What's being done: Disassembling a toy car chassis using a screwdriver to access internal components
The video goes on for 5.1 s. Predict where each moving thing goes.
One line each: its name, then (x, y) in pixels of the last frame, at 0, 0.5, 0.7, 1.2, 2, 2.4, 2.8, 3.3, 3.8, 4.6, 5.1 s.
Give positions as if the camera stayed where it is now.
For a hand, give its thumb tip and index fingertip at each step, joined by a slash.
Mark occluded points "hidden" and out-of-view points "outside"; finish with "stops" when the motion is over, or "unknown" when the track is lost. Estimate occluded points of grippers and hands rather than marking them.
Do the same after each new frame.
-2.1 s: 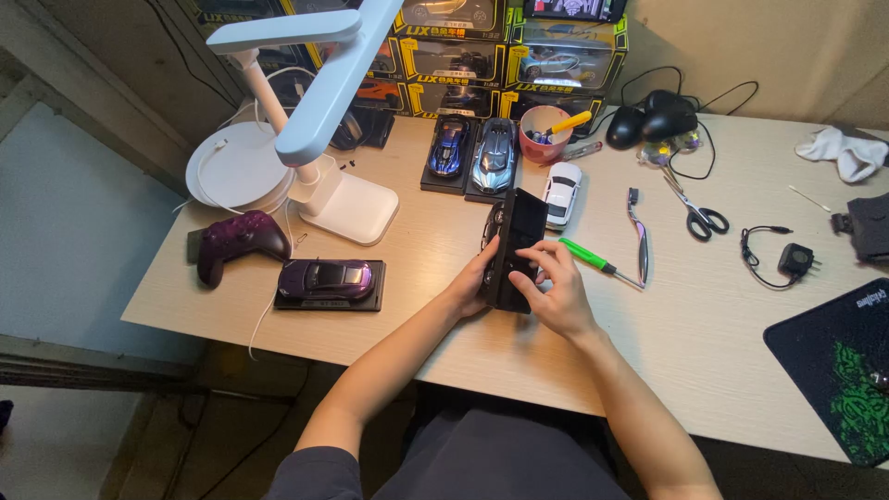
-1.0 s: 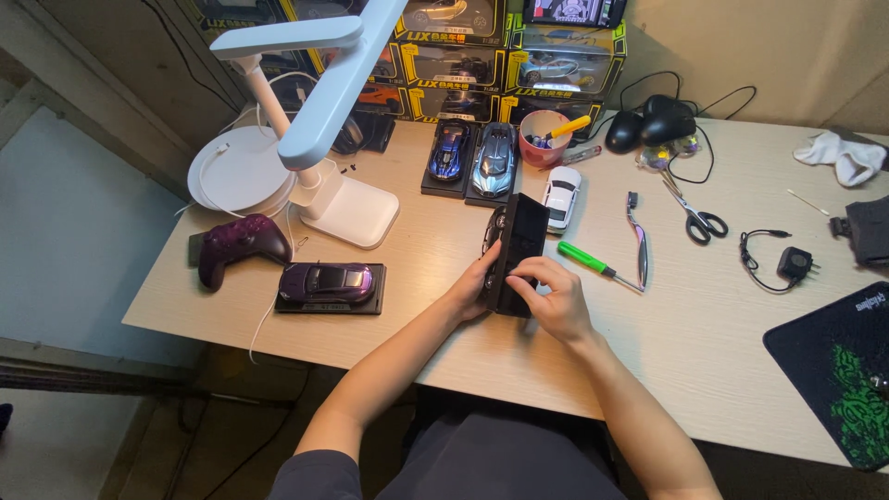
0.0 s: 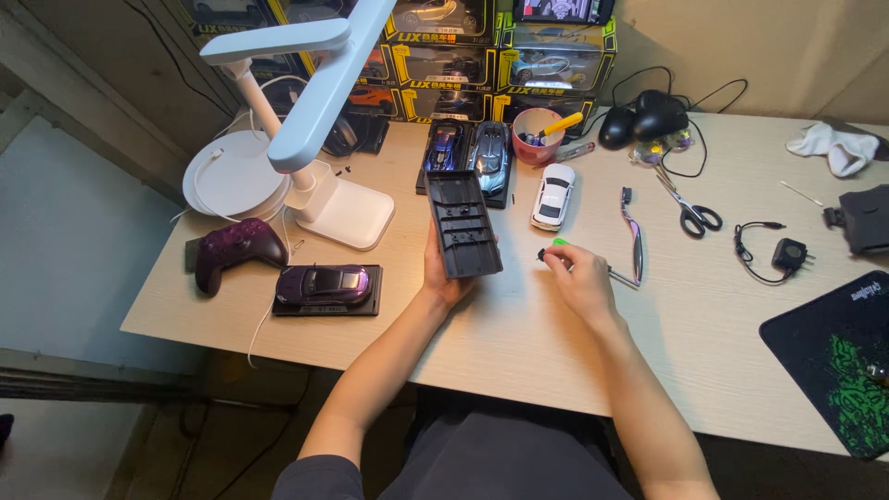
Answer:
black display base: (464, 225) (495, 240) (515, 257) (525, 269) stops
left hand: (432, 215)/(475, 217) (468, 227)/(506, 231) (492, 238)/(526, 249) (511, 258)/(526, 257) (511, 256)/(528, 262) (512, 259)/(525, 260) (506, 258)/(521, 263) (509, 257)/(526, 265) stops
right hand: (548, 256)/(547, 252) (544, 248)/(543, 243) (528, 257)/(535, 251) (536, 260)/(539, 259) (530, 257)/(529, 252) (536, 254)/(537, 260) stops

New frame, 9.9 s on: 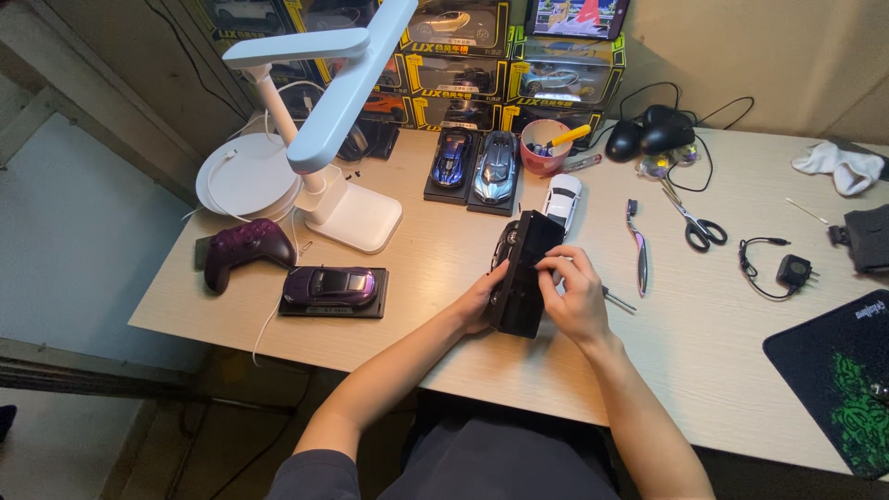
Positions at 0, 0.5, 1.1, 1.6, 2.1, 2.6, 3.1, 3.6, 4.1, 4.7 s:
black toy car: (503, 261) (504, 261) (504, 261) (503, 261) (503, 260) (500, 256) (499, 252) (498, 252) (495, 247) (450, 216)
black display base: (528, 274) (529, 275) (530, 273) (528, 274) (527, 274) (526, 270) (525, 269) (523, 269) (522, 268) (483, 235)
left hand: (512, 262)/(532, 273) (513, 265)/(531, 274) (511, 267)/(529, 275) (512, 265)/(531, 273) (511, 264)/(531, 272) (509, 260)/(533, 269) (506, 254)/(534, 266) (505, 255)/(535, 268) (501, 249)/(534, 263) (454, 222)/(488, 219)
right hand: (544, 269)/(539, 266) (545, 268)/(538, 266) (545, 266)/(543, 262) (545, 267)/(547, 258) (547, 265)/(545, 260) (544, 265)/(539, 258) (540, 268)/(539, 256) (537, 273)/(538, 265) (546, 266)/(548, 257) (569, 278)/(571, 273)

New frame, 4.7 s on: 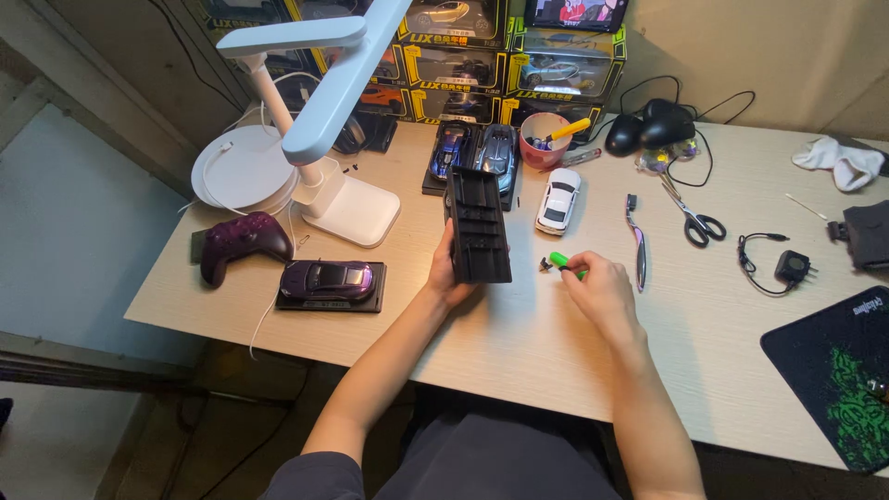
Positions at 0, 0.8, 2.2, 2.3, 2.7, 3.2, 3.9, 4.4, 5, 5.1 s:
black toy car: (449, 211) (436, 207) (463, 232) (461, 229) (453, 233) (452, 226) (492, 239) (504, 257) (474, 244) (473, 242)
black display base: (479, 225) (468, 221) (477, 248) (474, 244) (427, 244) stops
green-handled screwdriver: (569, 267) (569, 267) (569, 267) (569, 267) (569, 267) (582, 272) (589, 263) (606, 244) (525, 246) (514, 241)
left hand: (452, 217)/(487, 214) (441, 213)/(475, 213) (458, 274)/(443, 227) (454, 269)/(440, 221) (445, 268)/(431, 227) (455, 262)/(432, 219) (465, 216)/(513, 240) (478, 236)/(528, 257) (445, 230)/(496, 239) (442, 231)/(495, 239)
right hand: (567, 274)/(570, 269) (561, 268)/(560, 264) (527, 279)/(538, 263) (528, 278)/(539, 262) (532, 272)/(541, 263) (593, 260)/(592, 255) (592, 271)/(591, 255) (592, 246)/(614, 241) (520, 257)/(519, 225) (514, 244)/(512, 228)

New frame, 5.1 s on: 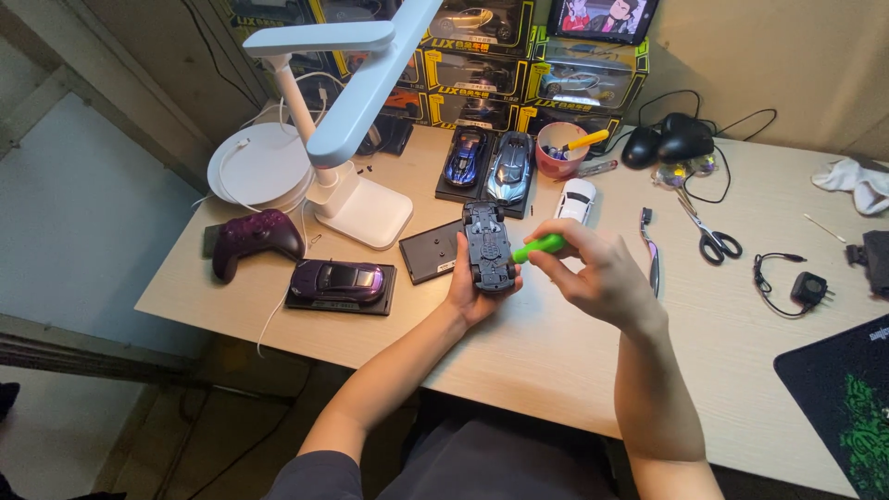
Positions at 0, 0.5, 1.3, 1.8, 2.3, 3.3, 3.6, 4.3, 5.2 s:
black toy car: (488, 247) (498, 253) (492, 250) (499, 249) (493, 249) (501, 249) (502, 250) (504, 248) (513, 253)
green-handled screwdriver: (535, 250) (535, 240) (616, 262) (611, 250) (612, 223) (549, 253) (551, 255) (558, 244) (557, 250)
left hand: (457, 234)/(509, 246) (469, 235)/(522, 251) (465, 234)/(513, 252) (473, 234)/(521, 253) (464, 236)/(517, 246) (473, 238)/(521, 258) (475, 237)/(523, 256) (478, 238)/(525, 257) (484, 247)/(535, 267)
right hand: (534, 253)/(534, 237) (541, 236)/(543, 224) (630, 249)/(634, 245) (621, 240)/(621, 235) (627, 229)/(623, 213) (558, 255)/(547, 240) (555, 260)/(545, 245) (562, 257)/(549, 239) (537, 268)/(537, 254)

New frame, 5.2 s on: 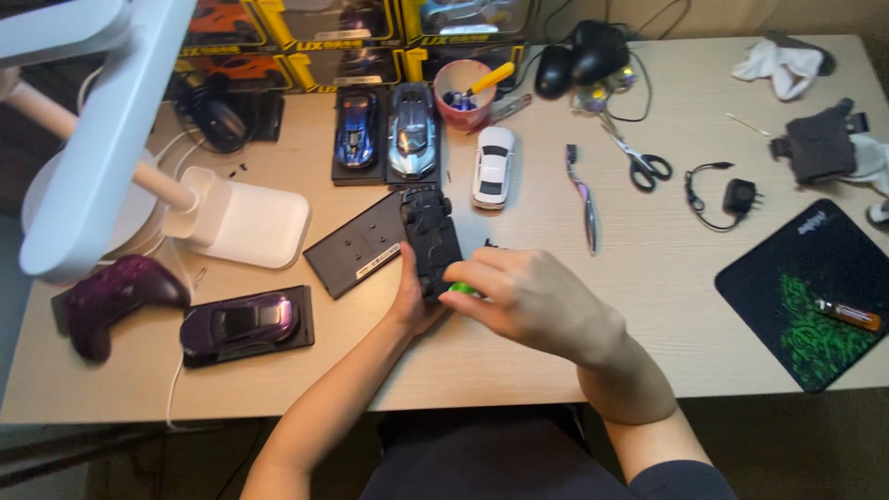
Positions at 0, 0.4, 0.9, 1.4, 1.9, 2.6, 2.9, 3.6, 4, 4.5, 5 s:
right hand: (448, 295)/(445, 277) (438, 283)/(461, 272) (466, 300)/(469, 296) (455, 282)/(463, 278) (459, 290)/(459, 281) (461, 286)/(477, 273) (465, 300)/(474, 265) (472, 298)/(470, 271) (469, 298)/(463, 265) (473, 283)/(471, 248) (462, 285)/(470, 258)

